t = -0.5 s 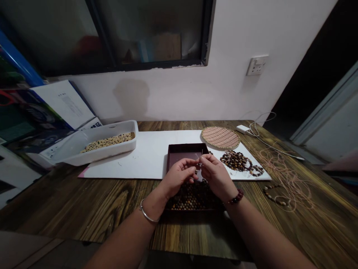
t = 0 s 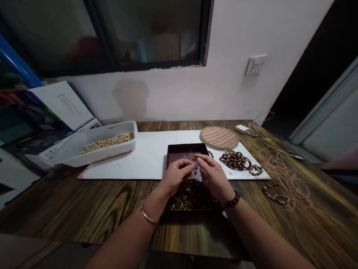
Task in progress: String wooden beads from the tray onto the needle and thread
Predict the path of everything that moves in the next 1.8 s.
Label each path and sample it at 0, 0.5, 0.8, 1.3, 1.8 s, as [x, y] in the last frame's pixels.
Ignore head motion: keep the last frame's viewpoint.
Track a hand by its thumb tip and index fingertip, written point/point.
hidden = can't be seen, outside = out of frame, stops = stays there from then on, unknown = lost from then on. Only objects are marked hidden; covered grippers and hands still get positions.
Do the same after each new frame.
left hand: [196, 165]/[194, 167] [189, 161]/[188, 161] [186, 157]/[182, 159] [195, 163]/[194, 161] [177, 150]/[175, 153]
right hand: [196, 159]/[194, 158] [191, 164]/[194, 170] [192, 164]/[194, 169] [195, 160]/[195, 165] [194, 161]/[192, 157]

